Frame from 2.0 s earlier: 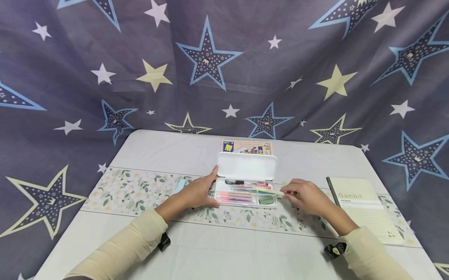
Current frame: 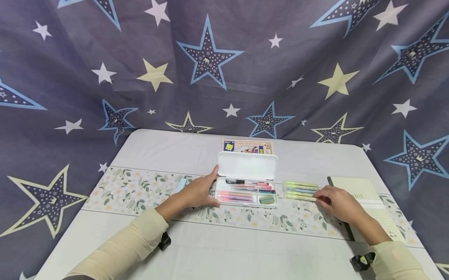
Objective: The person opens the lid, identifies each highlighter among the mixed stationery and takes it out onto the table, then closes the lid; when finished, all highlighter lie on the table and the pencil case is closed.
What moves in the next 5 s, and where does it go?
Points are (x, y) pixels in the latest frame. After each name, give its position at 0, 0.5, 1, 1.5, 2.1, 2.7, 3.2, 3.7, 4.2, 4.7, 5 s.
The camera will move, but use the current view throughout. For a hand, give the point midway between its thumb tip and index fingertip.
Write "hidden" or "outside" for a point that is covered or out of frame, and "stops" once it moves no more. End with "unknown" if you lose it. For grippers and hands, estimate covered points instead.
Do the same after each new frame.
pink highlighter: (235, 198) (235, 198) (235, 198) (235, 198) (235, 198) (235, 198) (235, 198) (236, 197) (240, 197) (256, 191) (270, 188)
right hand: (309, 200) (304, 197) (285, 193) (262, 192) (246, 198) (245, 198) (244, 199) (243, 201) (247, 197) (265, 191) (278, 188)

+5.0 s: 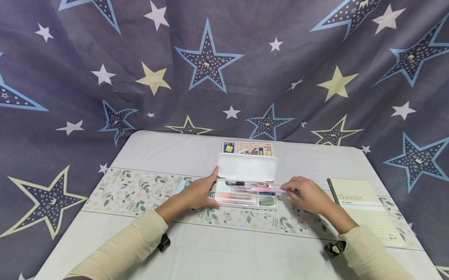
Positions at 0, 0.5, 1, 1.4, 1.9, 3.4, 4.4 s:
pink highlighter: (270, 190) (292, 185) (297, 183) stops
right hand: (278, 190) (299, 187) (305, 184) (308, 183) (307, 183) (259, 191) (245, 197)

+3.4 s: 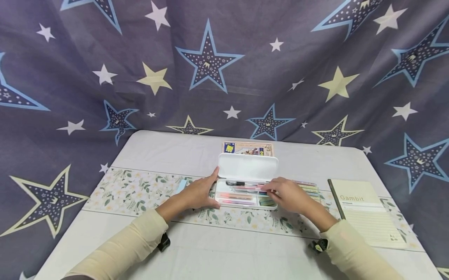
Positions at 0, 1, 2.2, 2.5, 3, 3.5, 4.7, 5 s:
orange highlighter: (236, 197) (236, 197) (236, 197) (239, 197) (254, 195) (276, 197) (302, 203) (304, 203)
right hand: (259, 191) (245, 197) (242, 201) (246, 199) (262, 197) (284, 200) (310, 204) (311, 205)

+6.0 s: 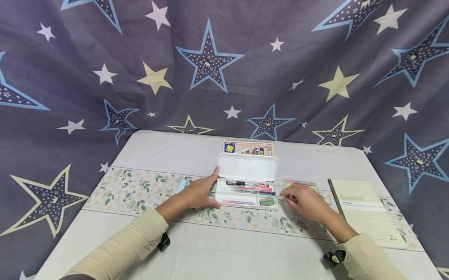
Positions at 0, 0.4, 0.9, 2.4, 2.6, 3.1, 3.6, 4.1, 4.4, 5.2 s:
purple highlighter: (239, 202) (239, 202) (239, 202) (239, 201) (241, 202) (257, 199) (279, 190) (295, 182) (300, 179) (300, 179)
right hand: (277, 197) (257, 200) (249, 201) (246, 202) (249, 203) (264, 199) (288, 191) (304, 185) (307, 181) (303, 181)

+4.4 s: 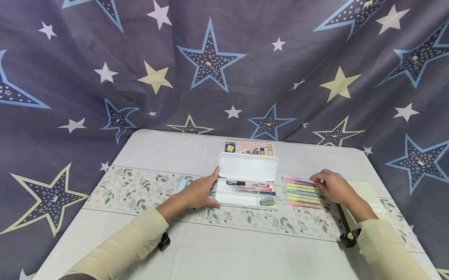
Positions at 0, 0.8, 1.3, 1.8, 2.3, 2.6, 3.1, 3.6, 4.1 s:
white pencil case lid: (248, 167) (248, 167) (248, 167) (248, 167) (248, 167) (248, 167) (248, 167) (249, 169) (247, 177)
right hand: (308, 181) (304, 181) (305, 181) (296, 175) (281, 166) (275, 161) (272, 160) (273, 163) (272, 179)

